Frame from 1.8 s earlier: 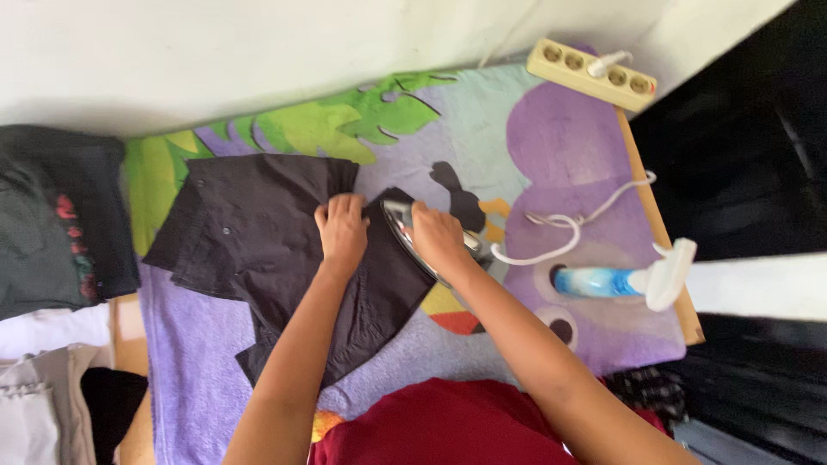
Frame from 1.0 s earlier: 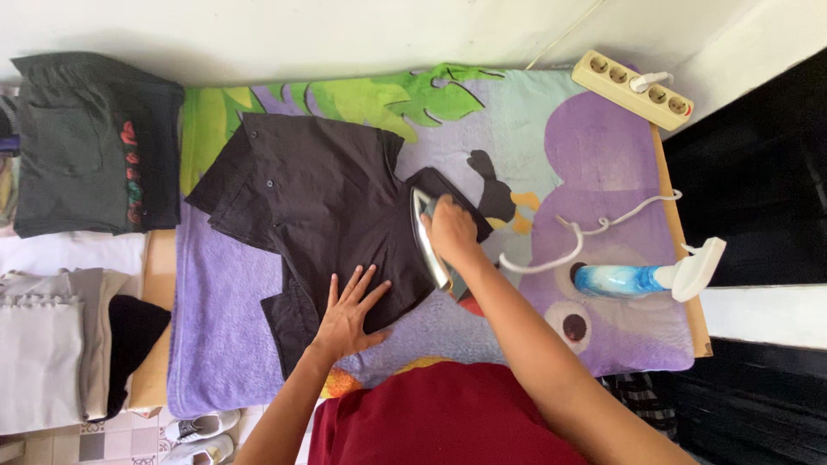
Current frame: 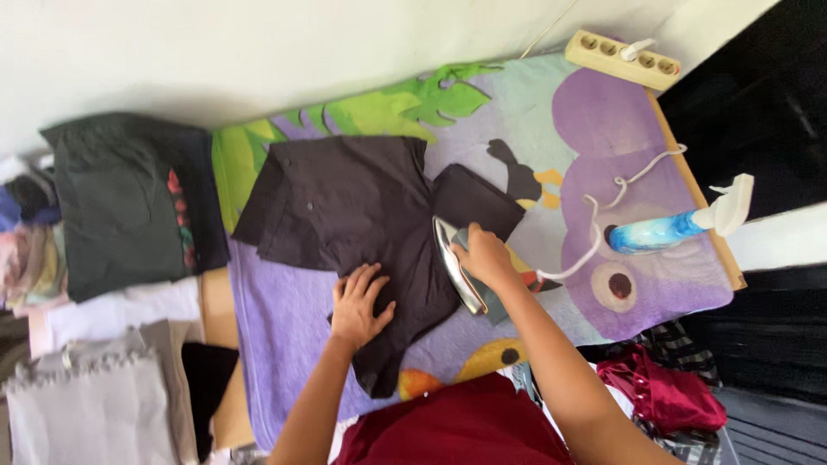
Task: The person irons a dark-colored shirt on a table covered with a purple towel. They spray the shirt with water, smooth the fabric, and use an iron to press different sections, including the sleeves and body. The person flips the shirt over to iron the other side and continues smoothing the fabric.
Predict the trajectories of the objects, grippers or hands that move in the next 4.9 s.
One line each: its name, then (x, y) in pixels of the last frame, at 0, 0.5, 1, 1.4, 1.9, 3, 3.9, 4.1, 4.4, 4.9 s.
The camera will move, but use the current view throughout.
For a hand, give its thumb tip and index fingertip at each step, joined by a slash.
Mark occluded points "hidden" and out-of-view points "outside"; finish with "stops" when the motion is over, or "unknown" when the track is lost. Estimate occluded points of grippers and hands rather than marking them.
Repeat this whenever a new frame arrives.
dark button-up shirt: (368, 232) (364, 229) (364, 229) (364, 229) (364, 229) (390, 235) (464, 192) (464, 184) (414, 82) (406, 161)
grey-green clothes iron: (465, 267) (461, 267) (458, 263) (464, 214) (484, 208) (641, 106) stops
left hand: (392, 304)/(385, 277) (384, 300)/(382, 278) (386, 298)/(385, 277) (383, 299)/(382, 278) (384, 299)/(384, 278) (367, 318)/(347, 309) (397, 298)/(397, 315) (365, 245)/(385, 232) (210, 3)/outside (360, 257)/(363, 251)
right hand: (452, 244)/(471, 237) (445, 245)/(466, 243) (448, 239)/(468, 234) (457, 187)/(478, 182) (474, 186)/(493, 180) (611, 122)/(629, 116) (636, 132)/(611, 125) (625, 104)/(595, 98) outside (550, 160)/(540, 163)

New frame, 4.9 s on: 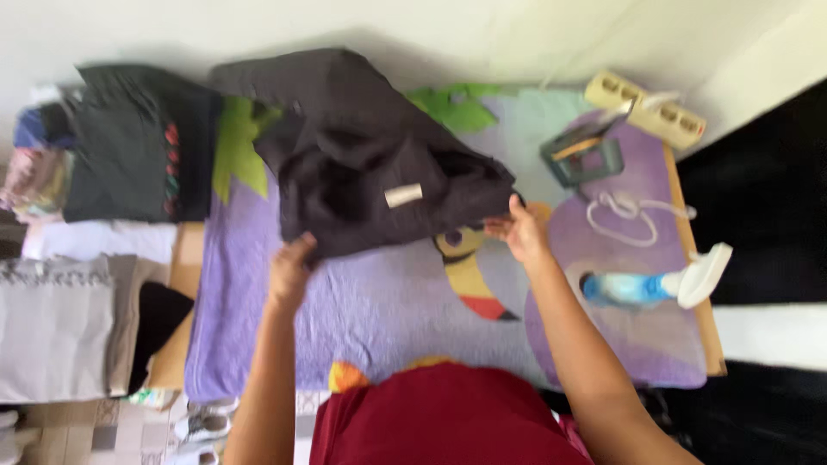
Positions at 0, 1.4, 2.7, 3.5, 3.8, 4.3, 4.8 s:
dark button-up shirt: (368, 161) (378, 190) (378, 190) (355, 194) (353, 197) stops
grey-green clothes iron: (585, 151) (585, 151) (585, 151) (491, 229) (466, 236) (399, 272) (410, 269)
blue and white spray bottle: (650, 287) (548, 281) (664, 295) stops
left hand: (309, 241)/(315, 238) (380, 317)/(380, 287) (465, 252)/(469, 244) (323, 275)/(296, 277) (312, 293)/(298, 296) (311, 292)/(301, 298) (311, 308)/(298, 317)
right hand: (513, 193)/(505, 195) (523, 247)/(534, 234) (701, 272)/(752, 259) (486, 238)/(496, 222) (444, 260)/(456, 242) (374, 302)/(388, 284) (385, 294)/(403, 278)

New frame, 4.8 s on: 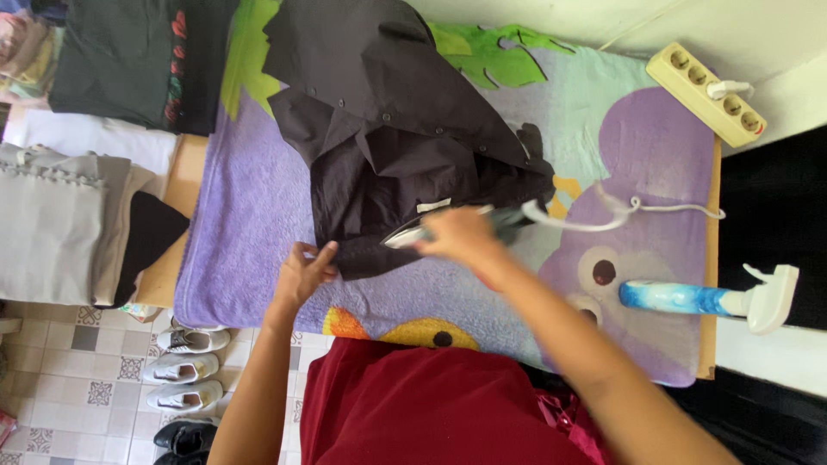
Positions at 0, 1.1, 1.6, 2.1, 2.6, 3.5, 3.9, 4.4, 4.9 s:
dark button-up shirt: (394, 139) (393, 126) (393, 126) (378, 134) (391, 138) (409, 142) stops
grey-green clothes iron: (452, 230) (389, 251) (381, 249) (441, 233) (458, 228) (522, 210) (454, 235) (387, 258) (584, 207)
left hand: (332, 246)/(315, 251) (283, 251)/(267, 243) (282, 236)/(273, 222) (331, 237)/(312, 221) (330, 241)/(316, 229) (301, 233)/(301, 233) (298, 223)/(297, 223) (302, 217)/(302, 214) (430, 255)/(436, 241)
right hand: (414, 248)/(434, 234) (355, 282)/(367, 262) (342, 276)/(361, 263) (403, 253)/(425, 238) (418, 250)/(430, 223) (484, 208)/(512, 196) (412, 255)/(439, 238) (348, 283)/(365, 262) (549, 207)/(563, 196)

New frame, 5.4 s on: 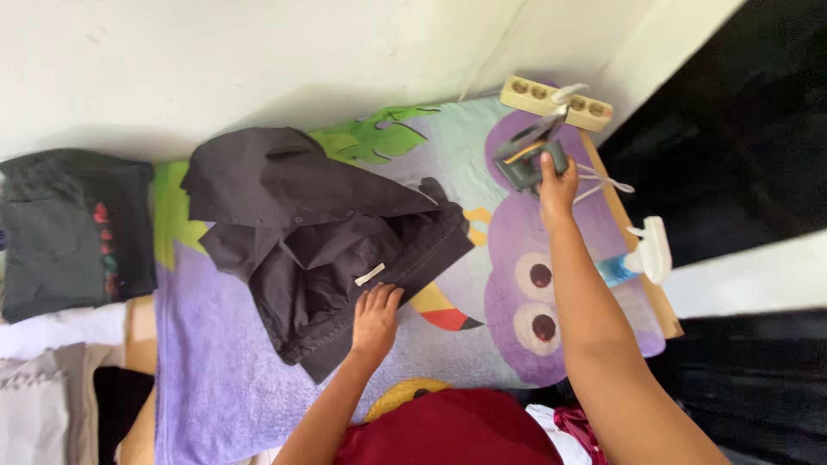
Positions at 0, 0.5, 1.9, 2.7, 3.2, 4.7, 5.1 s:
dark button-up shirt: (317, 239) (319, 235) (234, 291) (305, 288) (336, 283) (259, 110) (323, 206)
left hand: (390, 312)/(398, 287) (385, 301)/(383, 298) (172, 422)/(181, 401) (86, 406)/(89, 395) (139, 382)/(160, 359) outside (168, 338)/(189, 335)
right hand: (544, 153)/(553, 157) (455, 207)/(462, 208) (281, 255)/(294, 256) (422, 290)/(420, 291) (492, 239)/(494, 236) unknown

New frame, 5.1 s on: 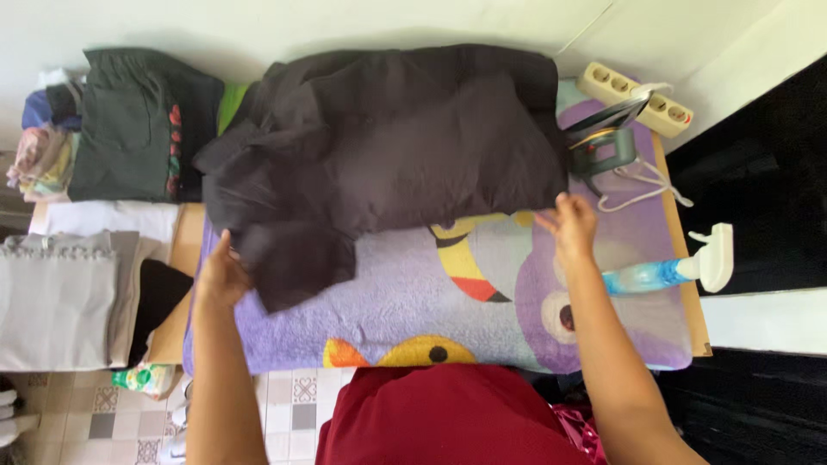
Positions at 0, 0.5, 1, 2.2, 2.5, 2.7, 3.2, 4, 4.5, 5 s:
dark button-up shirt: (394, 155) (379, 181) (389, 208) (382, 215) (388, 212) (381, 209) (389, 211) (393, 203) (393, 202) (391, 196)
grey-green clothes iron: (601, 142) (601, 142) (601, 142) (601, 142) (601, 142) (601, 142) (607, 147) (632, 127) (622, 138) (622, 138)
left hand: (238, 238)/(252, 243) (284, 294)/(293, 294) (279, 355)/(266, 381) (250, 206)/(236, 206) (251, 192)/(229, 184) (243, 190)/(219, 180) (245, 201)/(206, 191) (305, 167)/(277, 151) (297, 151)/(288, 149) (353, 194)/(346, 175)
right hand: (561, 198)/(562, 205) (549, 230)/(549, 236) (545, 293)/(549, 301) (568, 214)/(563, 224) (560, 201)/(564, 205) (565, 199)/(571, 201) (581, 179)/(607, 176) (594, 146)/(605, 153) (570, 155)/(575, 156) (563, 181)/(575, 177)

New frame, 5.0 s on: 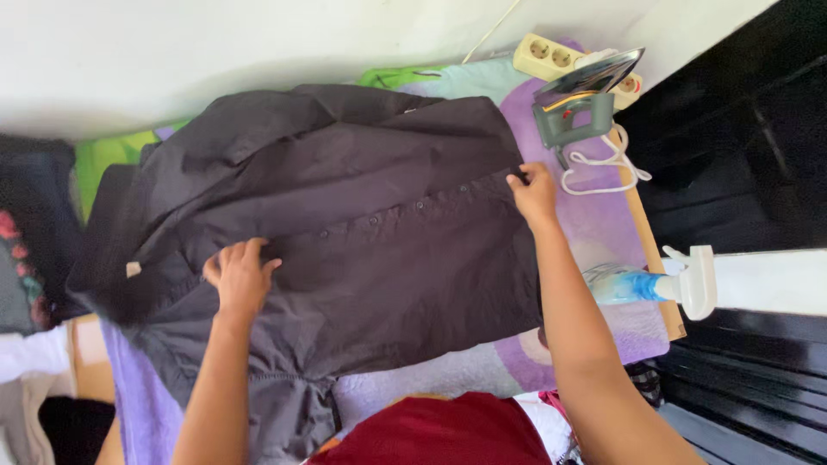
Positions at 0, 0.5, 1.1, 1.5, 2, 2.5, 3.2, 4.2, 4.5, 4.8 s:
dark button-up shirt: (323, 245) (325, 249) (320, 252) (320, 252) (326, 263) (325, 273) (322, 265) (321, 258) stops
left hand: (274, 262)/(260, 242) (218, 281)/(197, 273) (343, 307)/(328, 273) (291, 338)/(277, 324) (324, 412)/(331, 393) (323, 411)/(333, 390) (175, 373)/(156, 383) (132, 313)/(84, 322) (172, 293)/(143, 267) (182, 293)/(173, 285)
right hand: (512, 176)/(526, 169) (524, 183)/(525, 175) (406, 289)/(387, 266) (525, 252)/(538, 238) (539, 311)/(544, 320) (541, 311)/(549, 316) (528, 295)/(546, 295) (516, 208)/(533, 194) (474, 212)/(479, 186) (405, 240)/(410, 209)

